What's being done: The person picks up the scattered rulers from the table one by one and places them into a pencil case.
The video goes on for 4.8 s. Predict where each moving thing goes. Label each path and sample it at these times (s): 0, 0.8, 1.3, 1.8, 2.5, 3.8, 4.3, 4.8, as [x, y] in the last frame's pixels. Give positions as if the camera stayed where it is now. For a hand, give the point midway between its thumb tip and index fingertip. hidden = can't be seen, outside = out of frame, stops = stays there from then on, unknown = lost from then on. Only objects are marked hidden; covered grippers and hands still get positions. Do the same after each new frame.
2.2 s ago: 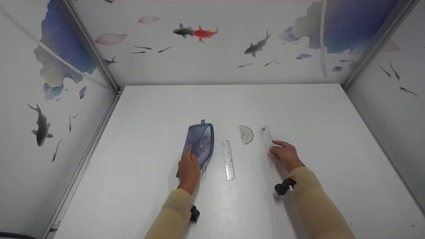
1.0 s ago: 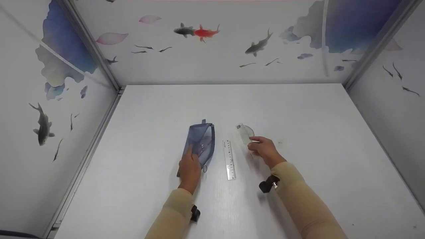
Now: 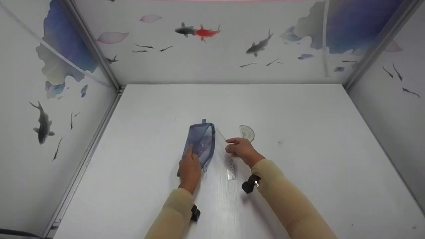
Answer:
clear plastic ruler: [222, 140] [212, 142] [207, 143] [205, 143] hidden hidden hidden hidden
right hand: [229, 145] [218, 145] [213, 144] [210, 143] [208, 144] [220, 137] [230, 136] [235, 132]

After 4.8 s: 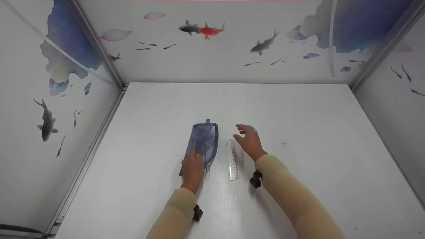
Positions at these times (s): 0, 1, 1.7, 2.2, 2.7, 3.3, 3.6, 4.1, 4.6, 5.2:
right hand: [238, 131] [254, 124] [258, 124] [257, 127] [255, 129] [253, 131] [252, 131] [252, 132] [252, 132] [257, 133]

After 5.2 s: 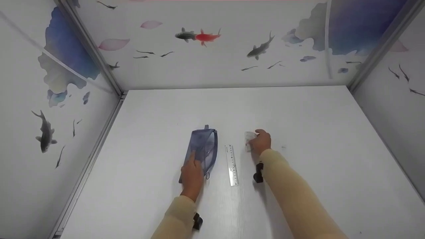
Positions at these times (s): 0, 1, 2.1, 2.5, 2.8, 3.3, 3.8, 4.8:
clear semicircular protractor: [250, 141] [250, 141] [250, 134] [246, 134] [242, 135] [234, 139] [225, 144] [211, 149]
right hand: [257, 137] [257, 136] [258, 130] [253, 130] [250, 131] [241, 135] [231, 139] [216, 146]

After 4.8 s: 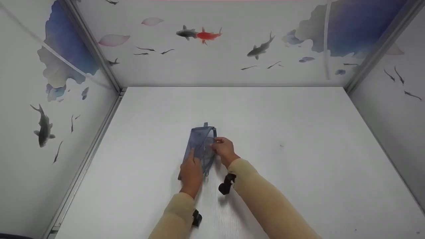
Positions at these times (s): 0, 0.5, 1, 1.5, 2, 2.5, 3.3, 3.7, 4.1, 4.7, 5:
right hand: [215, 143] [212, 144] [210, 144] [211, 145] [215, 143] [221, 140] [231, 138] [235, 141] [237, 147] [235, 152] [234, 154]

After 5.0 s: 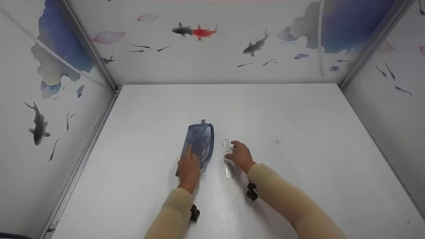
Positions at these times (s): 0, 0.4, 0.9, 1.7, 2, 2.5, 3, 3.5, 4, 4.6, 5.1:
clear straight ruler with black markings: [228, 159] [228, 159] [229, 157] [230, 153] [229, 153] [230, 152] [232, 153] [230, 151] [225, 149] [224, 148] [219, 146]
right hand: [231, 149] [232, 151] [231, 152] [232, 152] [232, 152] [233, 152] [233, 149] [232, 146] [226, 144] [223, 144] [219, 143]

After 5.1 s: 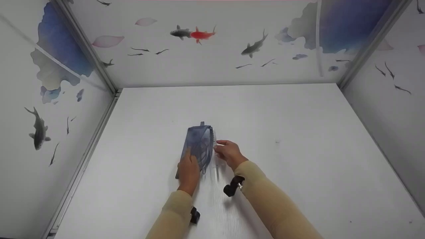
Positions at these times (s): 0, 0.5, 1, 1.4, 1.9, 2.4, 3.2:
clear straight ruler with black markings: [214, 150] [209, 150] [207, 150] [205, 151] [204, 150] hidden hidden
right hand: [218, 145] [214, 143] [212, 141] [210, 142] [210, 142] [215, 140] [229, 138]

